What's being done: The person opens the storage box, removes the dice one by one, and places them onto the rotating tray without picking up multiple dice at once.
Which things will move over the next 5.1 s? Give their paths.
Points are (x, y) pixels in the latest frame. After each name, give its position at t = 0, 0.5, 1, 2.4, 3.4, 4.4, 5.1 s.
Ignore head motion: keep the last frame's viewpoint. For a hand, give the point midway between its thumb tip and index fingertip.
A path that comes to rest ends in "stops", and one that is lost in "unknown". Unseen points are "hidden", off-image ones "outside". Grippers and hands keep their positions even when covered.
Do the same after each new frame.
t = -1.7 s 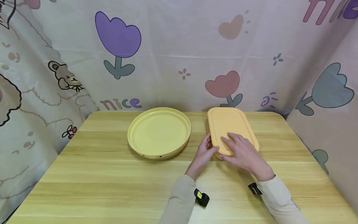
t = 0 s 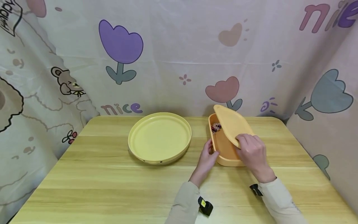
orange plastic box lid: (235, 126) (255, 115) (270, 127) (265, 141) stops
left hand: (213, 145) (212, 145) (212, 145) (208, 141) (152, 161) stops
right hand: (236, 138) (267, 129) (287, 135) (290, 151) (257, 138) (233, 126) (220, 121)

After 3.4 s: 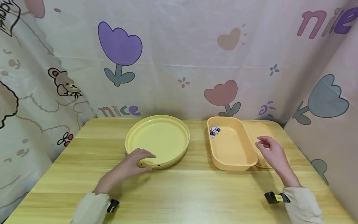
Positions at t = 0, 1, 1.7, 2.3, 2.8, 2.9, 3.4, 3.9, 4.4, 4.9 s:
dark blue die: (218, 130) (218, 130) (218, 130) (218, 130) (217, 129) (217, 129) (218, 129) (219, 126) (219, 116) (202, 121)
right hand: (256, 141) (232, 129) (219, 124) (216, 130) (215, 131) (215, 131) (215, 131) (217, 128) (216, 118) (198, 123)

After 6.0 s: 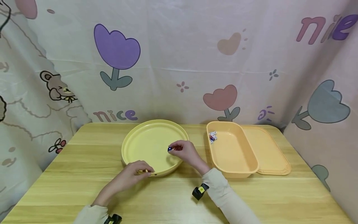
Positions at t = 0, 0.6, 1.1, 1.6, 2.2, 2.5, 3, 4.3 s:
right hand: (165, 151) (165, 150) (166, 147) (164, 147) (187, 117) (203, 115) (212, 123) (212, 139)

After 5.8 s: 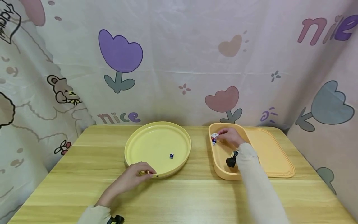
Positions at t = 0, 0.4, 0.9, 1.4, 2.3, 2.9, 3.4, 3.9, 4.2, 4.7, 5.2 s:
white die: (216, 135) (217, 128) (200, 126) (185, 141) (177, 150) (174, 158) stops
right hand: (215, 138) (214, 129) (197, 129) (180, 143) (172, 152) (173, 150) (174, 149) (175, 141) (185, 127) (211, 118) (215, 131)

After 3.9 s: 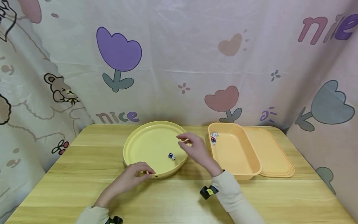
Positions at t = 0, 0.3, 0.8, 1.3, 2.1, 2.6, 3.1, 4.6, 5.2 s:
white die: hidden hidden hidden (216, 135) (217, 135) (219, 136) (218, 129) (179, 149) (179, 150)
right hand: (174, 141) (184, 127) (211, 118) (215, 131) (214, 137) (216, 138) (215, 132) (175, 151) (175, 152)

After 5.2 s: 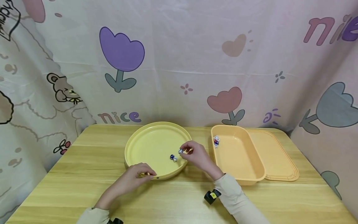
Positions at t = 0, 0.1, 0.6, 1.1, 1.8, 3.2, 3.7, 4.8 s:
white die: (181, 151) (181, 151) (174, 155) stops
white die: (216, 138) (216, 138) (216, 138) (216, 138) (216, 138) (219, 130) (213, 132) (182, 150)
right hand: (177, 153) (177, 153) (176, 153) (190, 136) (218, 134) (216, 133) (210, 134) (179, 152)

